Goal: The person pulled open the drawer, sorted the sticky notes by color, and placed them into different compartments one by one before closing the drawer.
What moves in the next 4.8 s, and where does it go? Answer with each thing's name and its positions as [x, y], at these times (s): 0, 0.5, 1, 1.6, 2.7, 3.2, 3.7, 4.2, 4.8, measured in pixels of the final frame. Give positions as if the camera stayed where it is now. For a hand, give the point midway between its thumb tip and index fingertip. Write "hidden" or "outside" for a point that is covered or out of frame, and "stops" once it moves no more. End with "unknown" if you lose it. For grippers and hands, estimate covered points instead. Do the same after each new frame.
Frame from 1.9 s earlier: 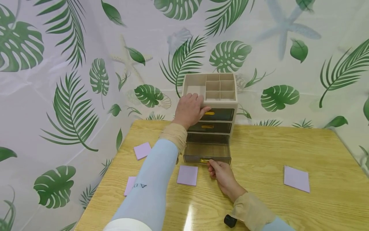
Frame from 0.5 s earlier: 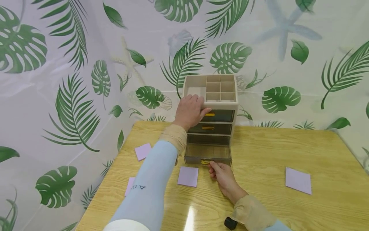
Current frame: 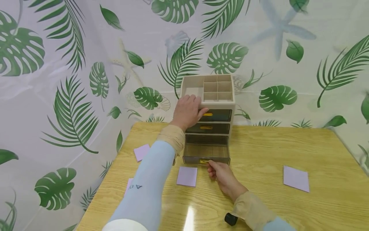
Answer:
purple sticky note pad: [296, 178] [296, 178] [296, 178] [296, 178] [294, 178] [293, 178] [282, 173] [261, 168] [249, 166]
left hand: [206, 109] [201, 113] [190, 139] [190, 152] stops
right hand: [211, 160] [225, 162] [240, 159] [257, 157] [299, 178] [295, 177] [284, 171] [265, 167] [255, 164]

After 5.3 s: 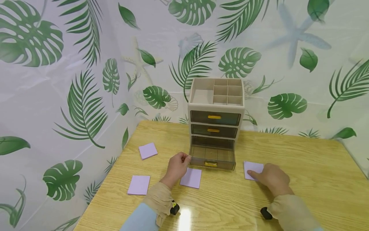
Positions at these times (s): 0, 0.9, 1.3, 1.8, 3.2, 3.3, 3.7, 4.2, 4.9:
purple sticky note pad: [254, 171] [252, 171] [252, 170] [253, 167] [238, 149] [236, 148] [229, 149] [220, 150] [212, 153]
right hand: [256, 169] [257, 170] [260, 165] [262, 160] [248, 143] [246, 144] [238, 144] [229, 145] [220, 149]

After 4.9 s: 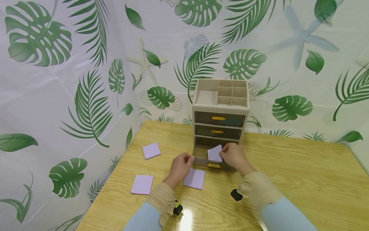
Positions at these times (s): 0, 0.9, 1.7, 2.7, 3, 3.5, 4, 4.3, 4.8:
purple sticky note pad: [215, 154] [205, 156] stops
left hand: [198, 155] [198, 155] [198, 155] [201, 156] [201, 156] [200, 156] [198, 157] [196, 160] [201, 168]
right hand: [224, 150] [217, 152] [217, 153] [231, 151] [232, 153] [237, 154] [239, 158] stops

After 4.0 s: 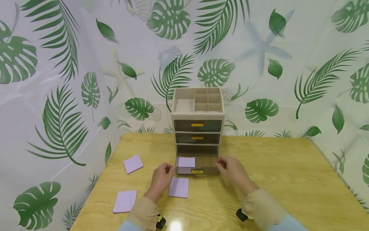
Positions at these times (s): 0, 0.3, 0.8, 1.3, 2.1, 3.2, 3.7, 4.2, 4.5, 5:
purple sticky note pad: [179, 187] [179, 187] [180, 187] [181, 187] [180, 187] [173, 180] [171, 176] [171, 171] [172, 167] [176, 160]
left hand: [180, 163] [179, 168] [184, 175] [185, 179] [182, 177] [174, 168] [173, 162] [174, 156] [174, 153] [177, 147]

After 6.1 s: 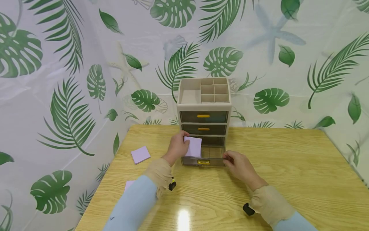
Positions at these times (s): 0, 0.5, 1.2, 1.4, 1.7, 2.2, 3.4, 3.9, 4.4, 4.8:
purple sticky note pad: [193, 146] [196, 149] [196, 151] [195, 152] [195, 152] stops
left hand: [194, 136] [199, 140] [198, 143] [198, 143] [198, 144] [196, 146] [199, 144] [179, 145] [159, 145] [151, 148]

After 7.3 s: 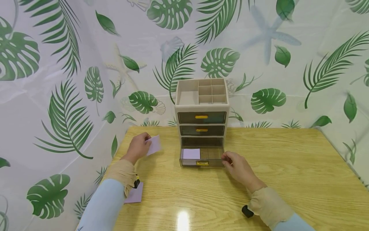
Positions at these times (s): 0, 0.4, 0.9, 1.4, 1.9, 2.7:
purple sticky note pad: [153, 146] [166, 141] [179, 139] [189, 142] [193, 147] [194, 151]
left hand: [160, 137] [171, 134] [181, 132] [191, 133] [196, 138] [196, 142]

